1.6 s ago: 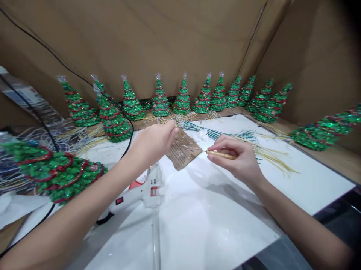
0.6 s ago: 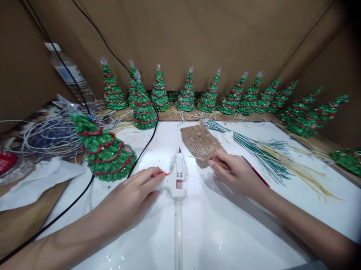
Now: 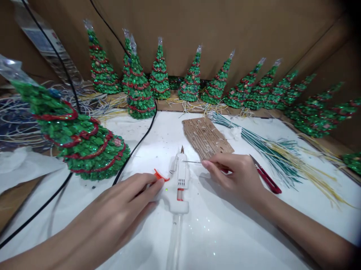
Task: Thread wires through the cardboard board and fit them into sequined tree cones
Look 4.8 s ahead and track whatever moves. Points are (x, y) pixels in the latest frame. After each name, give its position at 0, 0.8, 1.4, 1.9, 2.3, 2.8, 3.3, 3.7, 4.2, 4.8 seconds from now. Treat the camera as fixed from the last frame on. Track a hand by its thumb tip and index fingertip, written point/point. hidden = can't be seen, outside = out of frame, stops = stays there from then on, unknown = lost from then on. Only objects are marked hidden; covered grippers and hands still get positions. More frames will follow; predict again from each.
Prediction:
wooden-handled awl: (217, 166) (216, 167) (215, 168) (215, 170) (215, 172) (215, 174) (216, 175) (215, 175) (216, 177) (223, 162)
right hand: (206, 163)/(209, 172) (203, 164)/(207, 175) (204, 166)/(213, 179) (204, 168)/(216, 181) (204, 171)/(214, 181) (204, 172)/(215, 183) (205, 175)/(222, 186) (204, 174)/(226, 185) (202, 178)/(231, 186) (210, 161)/(216, 168)

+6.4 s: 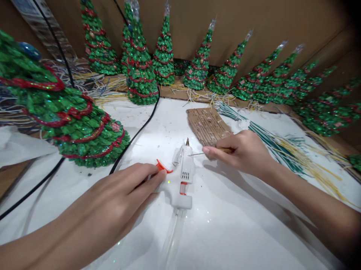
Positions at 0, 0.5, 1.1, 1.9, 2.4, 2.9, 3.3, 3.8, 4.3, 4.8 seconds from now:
wooden-handled awl: (221, 151) (222, 154) (222, 158) (222, 164) (224, 159) (223, 157) (223, 161) (222, 165) (224, 161) (225, 160)
right hand: (204, 148)/(227, 160) (204, 153)/(234, 162) (205, 158)/(235, 166) (203, 164)/(233, 177) (204, 157)/(240, 166) (203, 154)/(238, 164) (203, 158)/(237, 169) (203, 162)/(238, 170) (204, 156)/(239, 167) (206, 155)/(240, 167)

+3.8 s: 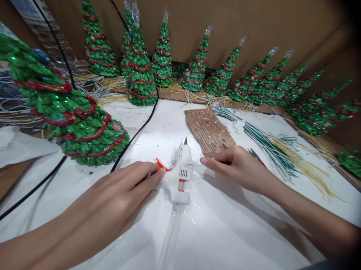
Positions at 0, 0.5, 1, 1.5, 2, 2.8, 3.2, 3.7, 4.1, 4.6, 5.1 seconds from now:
wooden-handled awl: (218, 162) (220, 158) (221, 158) (218, 154) (217, 160) (222, 164) (238, 153) (256, 159) (254, 171) (249, 172) (245, 171)
white hot glue gun: (171, 180) (171, 180) (171, 180) (172, 180) (172, 179) (171, 180) (170, 176) (170, 173) (173, 174) (188, 191) (188, 191)
left hand: (150, 192)/(167, 178) (150, 191)/(167, 178) (151, 189)/(167, 177) (153, 190)/(167, 178) (153, 190)/(168, 176) (155, 192)/(166, 179) (152, 190)/(166, 172) (156, 186)/(170, 169) (156, 186)/(173, 163) (217, 162)/(214, 160) (218, 156)/(210, 158)
right hand: (201, 160)/(233, 167) (202, 154)/(234, 164) (203, 153)/(235, 164) (200, 149)/(231, 162) (199, 156)/(231, 170) (203, 159)/(233, 169) (218, 147)/(247, 162) (252, 154)/(250, 164) (253, 170)/(245, 170) (250, 173)/(243, 172) (247, 172)/(241, 174)

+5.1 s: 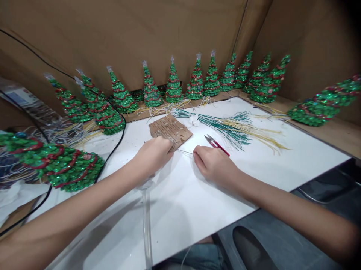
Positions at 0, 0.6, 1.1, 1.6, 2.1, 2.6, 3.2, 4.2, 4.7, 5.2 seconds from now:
wooden-handled awl: (196, 154) (190, 154) (190, 157) (190, 159) (191, 160) (200, 156) (186, 149) (191, 141) (192, 140) (190, 147)
left hand: (170, 152)/(168, 155) (174, 151)/(179, 149) (172, 154)/(170, 156) (173, 153)/(172, 155) (172, 153)/(172, 156) (172, 148)/(172, 145) (148, 151)/(151, 156) (150, 140)/(152, 143) (156, 130)/(168, 118) (158, 143)/(161, 148)
right hand: (196, 155)/(196, 159) (197, 158)/(194, 159) (190, 156)/(193, 157) (191, 157)/(194, 158) (193, 159)/(197, 160) (194, 153)/(199, 156) (177, 149)/(184, 152) (180, 142)/(186, 148) (183, 139)/(188, 143) (181, 145)/(185, 149)

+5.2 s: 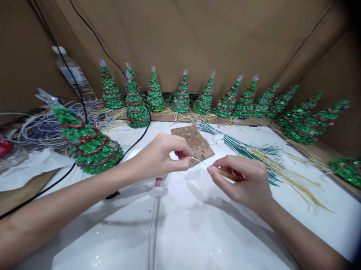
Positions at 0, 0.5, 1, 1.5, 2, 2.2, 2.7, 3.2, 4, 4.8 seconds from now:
wooden-handled awl: (223, 173) (220, 176) (220, 177) (213, 181) (206, 182) (211, 179) (233, 177) (233, 174) (225, 178) (219, 162)
left hand: (189, 158)/(191, 164) (181, 164)/(190, 170) (180, 163)/(191, 170) (175, 167)/(173, 174) (188, 172)/(179, 179) (184, 165)/(180, 174) (182, 136)/(179, 144) (195, 153)/(201, 148) (186, 156)/(188, 163) (156, 137)/(151, 151)
right hand: (212, 168)/(216, 174) (210, 172)/(215, 181) (210, 173)/(215, 181) (207, 177)/(210, 185) (206, 182)/(211, 186) (208, 174)/(216, 184) (216, 165)/(221, 172) (218, 164)/(222, 170) (211, 169)/(214, 175) (215, 159)/(220, 168)

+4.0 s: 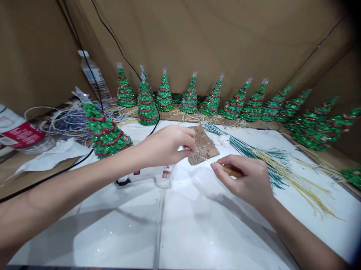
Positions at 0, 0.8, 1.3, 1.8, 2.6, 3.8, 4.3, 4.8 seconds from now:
wooden-handled awl: (228, 170) (223, 159) (220, 160) (216, 158) (219, 172) stops
pale yellow wire strand: hidden hidden hidden hidden hidden hidden (200, 122) (208, 118)
left hand: (192, 150)/(194, 157) (166, 133)/(161, 145) (136, 155)/(139, 158) (123, 166)/(135, 161) (130, 175)/(130, 181) (132, 175)/(146, 165) (133, 175)/(146, 169) (132, 175)/(146, 168)
right hand: (216, 164)/(218, 170) (220, 157)/(224, 167) (219, 160)/(224, 168) (214, 156)/(221, 164) (249, 148)/(253, 145) (206, 122)/(208, 120) (201, 119)/(202, 117) (210, 108)/(212, 105)

